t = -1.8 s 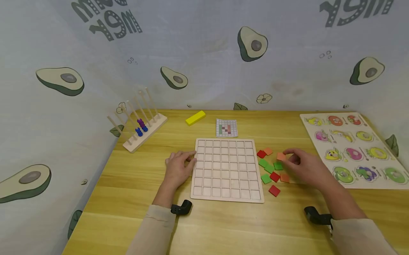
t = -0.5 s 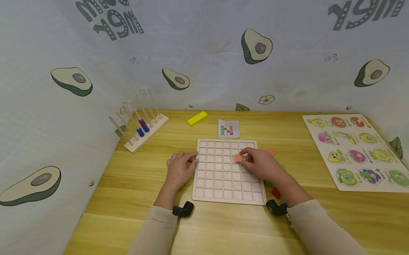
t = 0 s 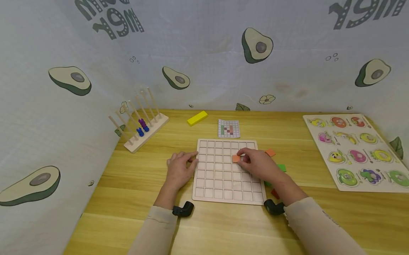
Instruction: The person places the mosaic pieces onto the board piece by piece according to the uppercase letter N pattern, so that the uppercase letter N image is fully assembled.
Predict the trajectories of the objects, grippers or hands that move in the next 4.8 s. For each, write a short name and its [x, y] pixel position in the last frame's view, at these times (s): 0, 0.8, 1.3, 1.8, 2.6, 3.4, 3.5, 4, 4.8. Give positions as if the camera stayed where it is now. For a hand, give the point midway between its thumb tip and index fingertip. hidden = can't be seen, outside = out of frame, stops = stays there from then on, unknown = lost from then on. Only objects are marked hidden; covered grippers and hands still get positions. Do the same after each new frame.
right hand: [246, 160] [245, 161] [257, 157] [276, 153] [279, 153] [283, 155] stops

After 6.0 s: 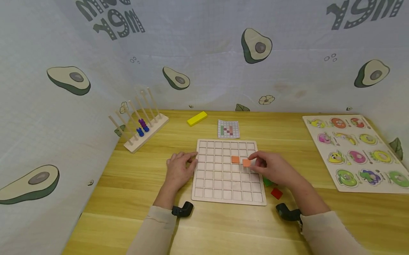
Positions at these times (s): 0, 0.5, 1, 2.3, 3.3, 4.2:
orange square tile: [247, 163] [236, 165] stops
right hand: [258, 166] [246, 167] [245, 168] [253, 169] [288, 181] [298, 183]

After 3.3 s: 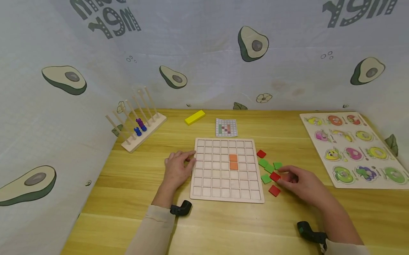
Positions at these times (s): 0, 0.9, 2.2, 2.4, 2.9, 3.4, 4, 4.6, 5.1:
orange square tile: [284, 177] [285, 178] [269, 174] [264, 173] [252, 172] [242, 173] [234, 174] stops
right hand: [285, 178] [295, 180] [278, 178] [273, 177] [261, 175] [251, 176] [243, 176] [243, 176] [258, 176]

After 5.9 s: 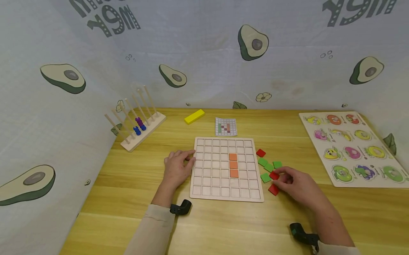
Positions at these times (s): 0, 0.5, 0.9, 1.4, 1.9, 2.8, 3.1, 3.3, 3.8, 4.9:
red square tile: [274, 175] [275, 175] [275, 176] [276, 176] [260, 176] [235, 182] stops
right hand: [282, 179] [285, 179] [287, 180] [288, 179] [271, 179] [245, 185] [248, 184] [257, 186] [278, 189] [284, 191]

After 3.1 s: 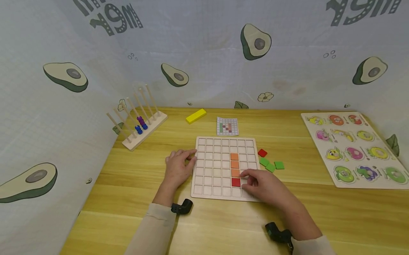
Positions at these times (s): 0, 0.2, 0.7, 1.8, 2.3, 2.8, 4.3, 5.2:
red square tile: hidden hidden [275, 189] [276, 188] [275, 187] [268, 184] [228, 173] [226, 173]
right hand: [249, 184] [259, 185] [280, 189] [286, 191] [286, 191] [279, 188] [239, 176] [239, 174]

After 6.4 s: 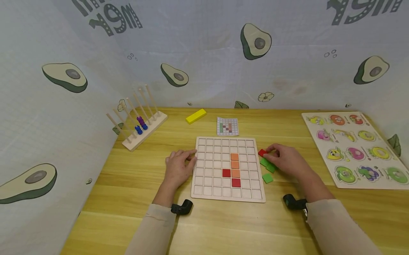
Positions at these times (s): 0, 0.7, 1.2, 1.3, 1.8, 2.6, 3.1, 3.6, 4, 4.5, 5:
red square tile: [262, 153] [264, 152] [263, 152] [263, 153] [264, 152] [255, 156] [241, 159] [227, 162] [219, 163] stops
right hand: [274, 155] [274, 151] [275, 153] [275, 153] [276, 154] [267, 158] [252, 162] [238, 164] [230, 165] [228, 165] [242, 164]

